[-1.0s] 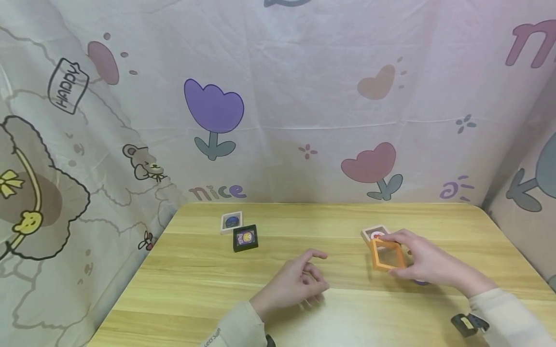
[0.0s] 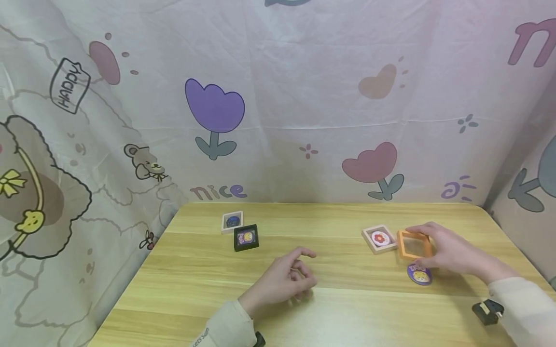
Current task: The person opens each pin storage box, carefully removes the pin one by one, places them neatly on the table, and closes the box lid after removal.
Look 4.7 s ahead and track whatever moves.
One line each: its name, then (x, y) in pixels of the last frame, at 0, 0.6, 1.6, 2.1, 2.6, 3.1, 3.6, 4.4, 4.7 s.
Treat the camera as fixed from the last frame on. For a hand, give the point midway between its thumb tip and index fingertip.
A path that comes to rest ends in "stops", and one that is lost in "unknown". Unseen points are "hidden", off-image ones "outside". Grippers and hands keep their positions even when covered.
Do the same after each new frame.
left hand: (313, 273) (313, 276) (314, 278) (315, 279) (317, 277) (321, 272) (331, 266) (343, 259) (341, 253)
right hand: (408, 250) (414, 247) (409, 248) (407, 248) (407, 249) (399, 244) (380, 240) (372, 241) (370, 240)

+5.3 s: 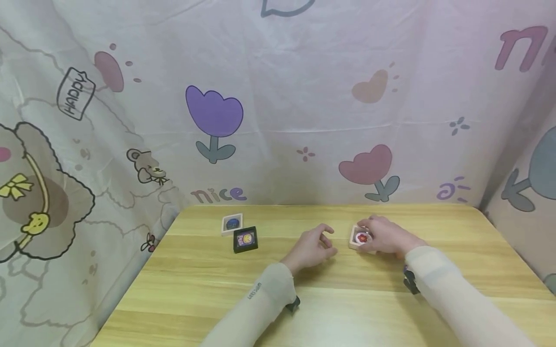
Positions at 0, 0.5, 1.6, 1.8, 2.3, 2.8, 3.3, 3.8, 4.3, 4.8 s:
beige hinged pin box: (362, 238) (355, 240) (347, 232) (345, 232) (341, 233) (334, 235) (332, 237) (332, 241) (331, 245) (332, 254)
round red flower pin: (362, 238) (355, 239) (347, 230) (344, 229) (340, 229) (334, 232) (332, 235) (333, 241) (331, 245) (331, 254)
left hand: (331, 244) (324, 242) (325, 240) (326, 240) (329, 240) (331, 244) (329, 247) (327, 249) (322, 250) (321, 259)
right hand: (354, 240) (348, 240) (341, 231) (340, 230) (336, 231) (330, 235) (330, 237) (333, 240) (335, 250) (335, 259)

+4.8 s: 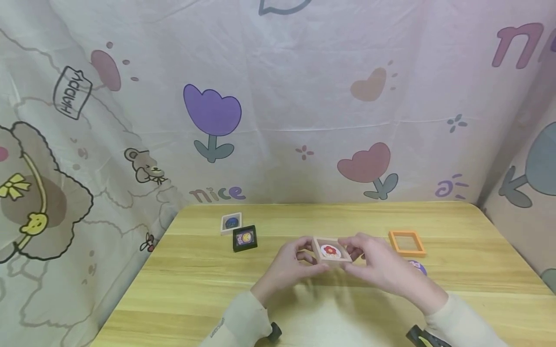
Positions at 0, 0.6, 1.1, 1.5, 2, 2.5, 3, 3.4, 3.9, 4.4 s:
beige hinged pin box: (332, 252) (331, 259) (335, 266) (333, 266) (331, 270) (336, 277) (334, 278) stops
round red flower pin: (330, 252) (329, 259) (333, 266) (332, 267) (331, 271) (335, 278) (334, 279) stops
left hand: (321, 257) (320, 266) (324, 273) (322, 274) (321, 277) (325, 284) stops
right hand: (335, 257) (331, 264) (327, 268) (325, 270) (325, 275) (336, 290) (337, 293) (342, 295) stops

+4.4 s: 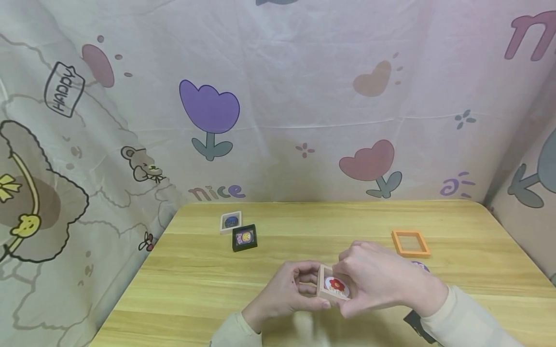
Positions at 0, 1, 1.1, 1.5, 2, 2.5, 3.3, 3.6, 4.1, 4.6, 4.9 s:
beige hinged pin box: (337, 285) (336, 289) (337, 290) (333, 279) (329, 271) (327, 265) (330, 266) (331, 266) (333, 264) stops
round red flower pin: (336, 286) (335, 285) (337, 288) (333, 280) (328, 271) (326, 263) (327, 264) (331, 265) stops
left hand: (326, 291) (326, 293) (325, 293) (322, 285) (317, 277) (315, 271) (317, 270) (318, 270) (317, 270) (316, 268) (315, 263)
right hand: (345, 300) (346, 297) (346, 297) (332, 291) (325, 279) (330, 266) (333, 256) (336, 250) (345, 250) stops

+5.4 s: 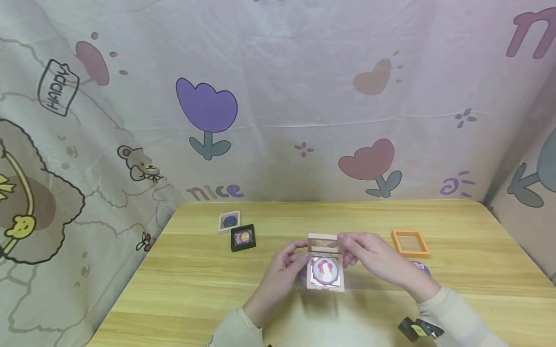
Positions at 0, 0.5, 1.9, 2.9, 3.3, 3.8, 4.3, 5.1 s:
beige hinged pin box: (325, 264) (325, 268) (316, 252) (318, 253) (319, 253) (314, 252) stops
round red flower pin: (325, 271) (325, 275) (317, 259) (319, 261) (320, 263) (329, 259) (356, 252) (363, 266)
left hand: (308, 252) (308, 259) (297, 251) (300, 250) (300, 251) (297, 250) (291, 245) (293, 246)
right hand: (332, 246) (329, 247) (325, 261) (311, 268) (312, 268) (320, 264) (346, 255) (354, 270)

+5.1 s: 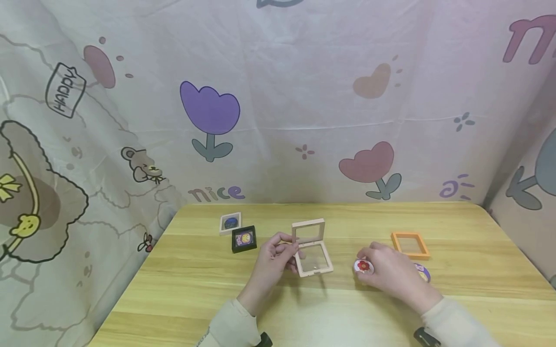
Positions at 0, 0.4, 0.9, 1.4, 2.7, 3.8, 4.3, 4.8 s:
beige hinged pin box: (312, 250) (313, 250) (315, 252) (315, 253) (320, 258) (323, 269) (325, 265) (324, 262)
left hand: (293, 246) (294, 247) (296, 247) (296, 248) (301, 252) (307, 260) (308, 262) (313, 271)
right hand: (355, 271) (354, 274) (354, 274) (354, 274) (342, 248) (332, 247) stops

